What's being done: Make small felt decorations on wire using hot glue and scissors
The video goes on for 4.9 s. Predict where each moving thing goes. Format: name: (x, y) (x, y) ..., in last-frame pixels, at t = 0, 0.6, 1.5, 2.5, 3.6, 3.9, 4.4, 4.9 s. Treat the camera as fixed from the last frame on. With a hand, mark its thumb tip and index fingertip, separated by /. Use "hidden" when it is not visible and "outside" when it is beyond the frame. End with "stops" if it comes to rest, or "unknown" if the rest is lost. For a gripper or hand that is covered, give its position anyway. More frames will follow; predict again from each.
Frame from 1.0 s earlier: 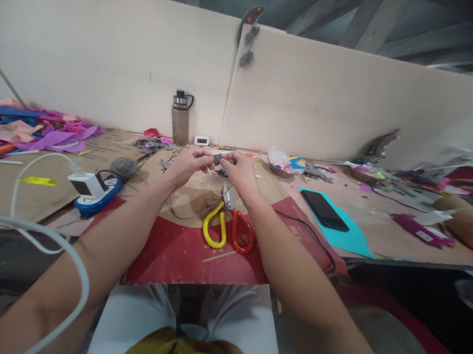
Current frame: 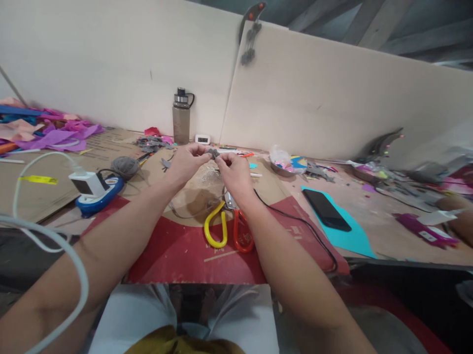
left hand: (213, 156)/(212, 156) (215, 156)/(214, 156) (215, 156)/(214, 163) (212, 158)/(212, 156) (215, 159)/(216, 162) (214, 159)/(215, 161) (215, 160)/(216, 164) (217, 161)/(212, 166)

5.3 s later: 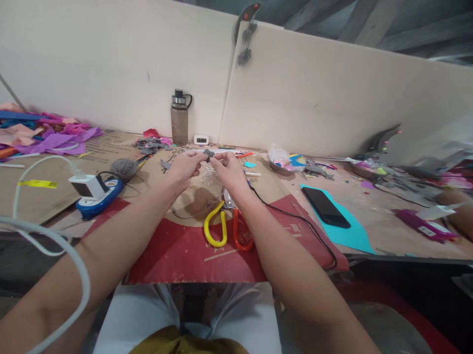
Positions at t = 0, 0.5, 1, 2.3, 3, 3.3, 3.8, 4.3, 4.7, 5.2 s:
small grey felt star: (208, 154) (214, 157) (213, 160) (141, 116) (175, 135) (182, 142) (188, 144) (183, 141) (182, 136) (183, 136)
scissors with yellow and red handles: (228, 216) (228, 216) (228, 216) (228, 216) (228, 216) (226, 214) (246, 195) (224, 189) (208, 185) (207, 182)
strand of grey yarn: (174, 210) (175, 209) (175, 209) (168, 187) (196, 173) (191, 186) (199, 181) (189, 181) stops
left hand: (210, 157)/(204, 160) (212, 158)/(210, 160) (211, 158)/(211, 161) (140, 116)/(147, 118) (176, 131)/(177, 137) (184, 141)/(183, 144) (186, 142)/(185, 148) (185, 141)/(182, 145) (183, 138)/(179, 139) (183, 137)/(182, 138)
right hand: (212, 159)/(216, 160) (217, 160)/(219, 163) (216, 162)/(217, 165) (208, 158)/(206, 163) (217, 192)/(221, 192) (216, 220)/(226, 206) (240, 205)/(235, 199) unknown

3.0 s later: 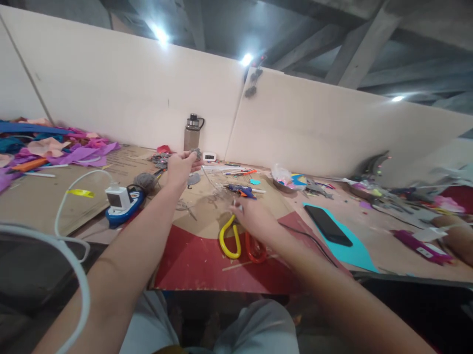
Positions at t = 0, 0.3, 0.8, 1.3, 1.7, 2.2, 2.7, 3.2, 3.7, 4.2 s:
small grey felt star: (197, 153) (201, 160) (206, 161) (203, 159) (203, 154) (204, 155) (206, 155) (209, 155) (210, 155) (213, 158)
scissors with yellow and red handles: (241, 232) (239, 227) (258, 209) (239, 203) (224, 198) (225, 195) (226, 192) (229, 188) (232, 186) (234, 186)
strand of grey yarn: (211, 187) (206, 199) (213, 195) (203, 194) (204, 194) (204, 194) (206, 191) stops
left hand: (198, 151)/(198, 155) (203, 158)/(202, 161) (205, 160)/(203, 165) (204, 159)/(201, 162) (204, 156)/(199, 157) (204, 156)/(201, 156) (206, 157)/(205, 159) (209, 159)/(209, 162) (211, 162)/(210, 164) (214, 162)/(212, 168)
right hand: (230, 206)/(233, 205) (230, 231)/(238, 219) (253, 218)/(247, 213) unknown

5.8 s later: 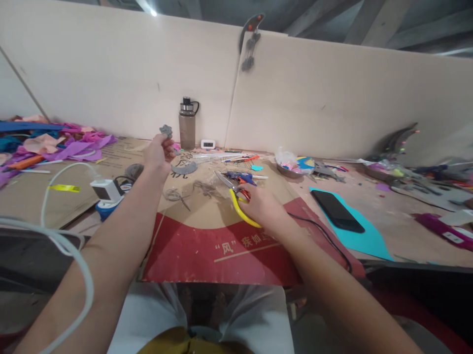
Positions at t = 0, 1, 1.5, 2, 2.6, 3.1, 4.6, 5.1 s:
small grey felt star: (166, 131) (196, 180) stops
strand of grey yarn: (201, 189) (205, 189) (214, 162) (217, 162) (216, 200) (220, 164) (180, 197) (197, 186)
left hand: (166, 135)/(169, 136) (196, 163)/(190, 168) (213, 158)/(205, 166) (173, 138)/(172, 146) (217, 167)/(217, 161) (185, 131)/(187, 132) (189, 136)/(188, 137) (201, 146)/(204, 144)

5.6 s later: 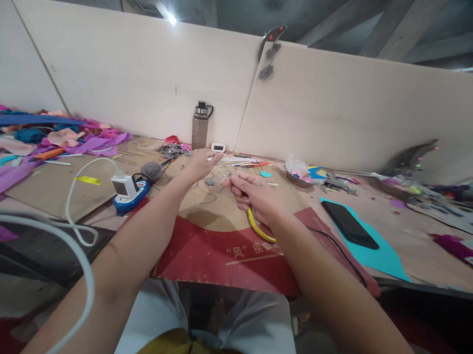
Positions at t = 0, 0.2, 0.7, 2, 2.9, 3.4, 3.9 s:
strand of grey yarn: (214, 193) (225, 198) (217, 171) (193, 206) (232, 158) (221, 154) (207, 187)
left hand: (225, 160)/(221, 168) (238, 162)/(238, 176) (198, 140)/(197, 149) (223, 142)/(229, 156) (195, 143)/(187, 150) (207, 143)/(199, 153) (229, 160)/(224, 172)
right hand: (232, 175)/(230, 185) (234, 175)/(235, 184) (248, 191)/(243, 203) (204, 223)/(207, 226) (296, 160)/(301, 160) (360, 187)/(338, 189) (230, 173)/(227, 175)

